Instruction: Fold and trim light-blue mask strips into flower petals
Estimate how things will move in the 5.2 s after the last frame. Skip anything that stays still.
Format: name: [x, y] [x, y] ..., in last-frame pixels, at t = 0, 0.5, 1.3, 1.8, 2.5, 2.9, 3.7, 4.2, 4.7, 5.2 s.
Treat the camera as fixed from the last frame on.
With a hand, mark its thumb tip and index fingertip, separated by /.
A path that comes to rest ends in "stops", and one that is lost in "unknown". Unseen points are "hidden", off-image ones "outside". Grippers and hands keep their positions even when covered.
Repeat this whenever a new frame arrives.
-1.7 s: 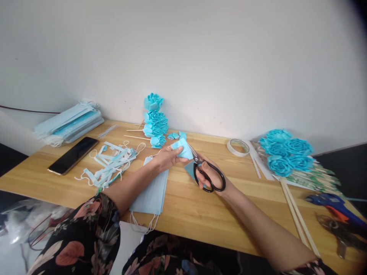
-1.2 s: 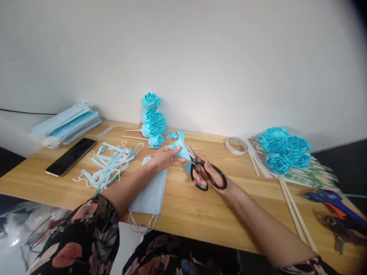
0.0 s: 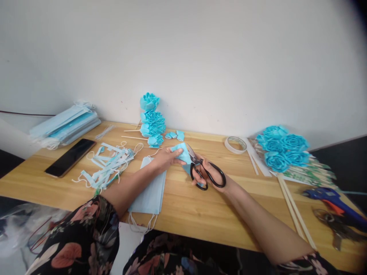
black-handled scissors: [203, 169] [202, 169] [201, 169] [202, 169] [203, 169] [203, 169] [214, 154] [214, 150] [224, 159] [224, 159]
small light-blue mask piece: [182, 152] [182, 152] [181, 152] [180, 152] [184, 155] [184, 155] [179, 150] [182, 150] [187, 153] [191, 155]
left hand: [185, 150]/[188, 153] [186, 152]/[188, 153] [184, 149]/[188, 152] [183, 148]/[187, 152] [186, 151]/[190, 156] [186, 151]/[189, 156] [181, 145]/[182, 149] [186, 154]/[188, 145] [190, 156]/[192, 149] [188, 152]/[183, 158]
right hand: [203, 158]/[185, 154] [202, 159]/[185, 153] [204, 159]/[184, 152] [205, 160]/[185, 154] [205, 160]/[186, 151] [203, 161]/[186, 152] [207, 155]/[207, 146] [208, 150]/[207, 146] [189, 151]/[192, 157] [196, 150]/[197, 154]

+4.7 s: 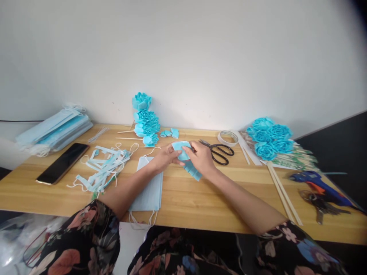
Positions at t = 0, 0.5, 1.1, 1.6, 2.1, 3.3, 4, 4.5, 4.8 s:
small light-blue mask piece: [182, 149] [186, 147] [181, 147] [188, 141] [183, 143] [182, 150] [206, 167] [192, 151] [185, 154]
left hand: [185, 152]/[187, 145] [183, 148]/[179, 155] [183, 148]/[177, 155] [178, 143]/[176, 147] [182, 146]/[179, 146] [184, 148]/[180, 153] [188, 166]/[190, 167] [191, 172]/[189, 174] [188, 162]/[187, 166]
right hand: [184, 147]/[188, 153] [191, 145]/[192, 150] [183, 153]/[182, 148] [195, 143]/[193, 147] [193, 146]/[191, 144] [188, 150]/[187, 137] [213, 157]/[212, 158] [194, 144]/[193, 136] [197, 155]/[195, 156]

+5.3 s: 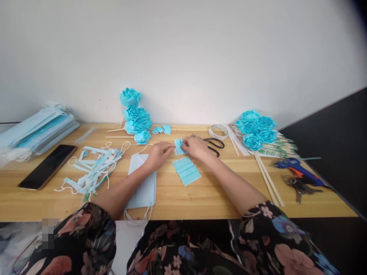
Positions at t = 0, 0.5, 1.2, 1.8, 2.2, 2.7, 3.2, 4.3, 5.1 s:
small light-blue mask piece: [179, 144] [174, 140] [172, 139] [174, 141] [175, 140] [175, 141] [177, 143] [178, 145] [175, 144]
left hand: [172, 148]/[176, 148] [176, 145]/[175, 143] [174, 143]/[171, 144] [172, 141]/[171, 144] [173, 142]/[171, 145] [174, 143]/[172, 145] [174, 145]/[174, 147] [173, 146]/[172, 147] [171, 141]/[166, 143]
right hand: [183, 146]/[186, 146] [177, 143]/[179, 141] [174, 146]/[172, 140] [175, 144]/[177, 145] [176, 144]/[183, 148] [176, 144]/[176, 140] [181, 138]/[182, 140] [176, 147]/[175, 144] [182, 142]/[178, 134]

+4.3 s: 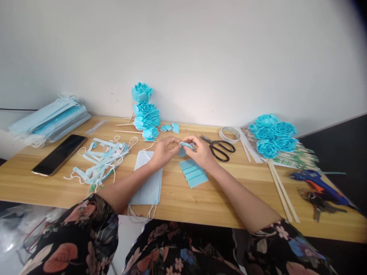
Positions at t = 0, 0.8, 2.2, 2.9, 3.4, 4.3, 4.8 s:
pleated light-blue mask strip: [193, 173] [193, 173] [185, 155] [187, 149] [197, 135] [177, 141] [182, 146]
left hand: [182, 145]/[181, 146] [180, 140]/[174, 142] [184, 149]/[187, 150] [190, 154]/[184, 157] [186, 144]/[184, 155] [179, 137]/[180, 141] [188, 148]/[190, 147]
right hand: [185, 146]/[184, 144] [191, 142]/[188, 133] [193, 148]/[194, 148] [191, 139]/[192, 142] [205, 128]/[205, 130] [181, 149]/[177, 150] [187, 142]/[184, 143]

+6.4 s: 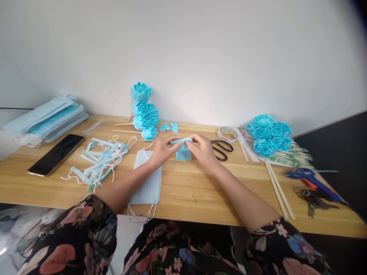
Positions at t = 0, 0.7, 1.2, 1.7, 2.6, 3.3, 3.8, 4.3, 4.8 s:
left hand: [183, 144]/[183, 141] [177, 137]/[175, 139] [178, 138]/[173, 140] [181, 139]/[178, 141] [185, 145]/[183, 148] [183, 144]/[183, 142] [182, 143]/[180, 148] [181, 139]/[176, 143] [185, 145]/[182, 143]
right hand: [187, 142]/[187, 144] [189, 142]/[190, 143] [189, 139]/[190, 139] [188, 140]/[188, 138] [183, 145]/[183, 134] [188, 140]/[188, 142] [183, 146]/[183, 137] [189, 142]/[188, 142] [185, 144]/[185, 144]

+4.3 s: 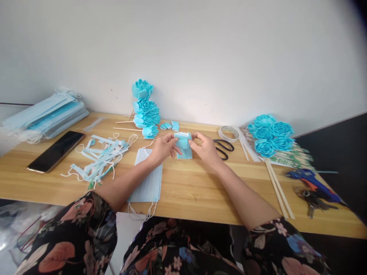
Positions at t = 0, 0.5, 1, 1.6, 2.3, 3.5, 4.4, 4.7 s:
black-handled scissors: [220, 147] [220, 147] [215, 147] [210, 143] [201, 149] [200, 151] stops
pleated light-blue mask strip: [182, 140] [182, 139] [174, 134] [169, 127] [169, 128] [177, 134] stops
left hand: [182, 137]/[177, 141] [186, 143]/[183, 142] [176, 133]/[175, 136] [170, 131]/[169, 132] [170, 128]/[168, 131] [179, 134]/[178, 139] stops
right hand: [190, 141]/[189, 141] [187, 143]/[186, 143] [216, 143]/[214, 142] [205, 147]/[204, 135] [204, 144]/[188, 149] [202, 144]/[186, 150] [201, 145]/[188, 152] [198, 146]/[186, 152]

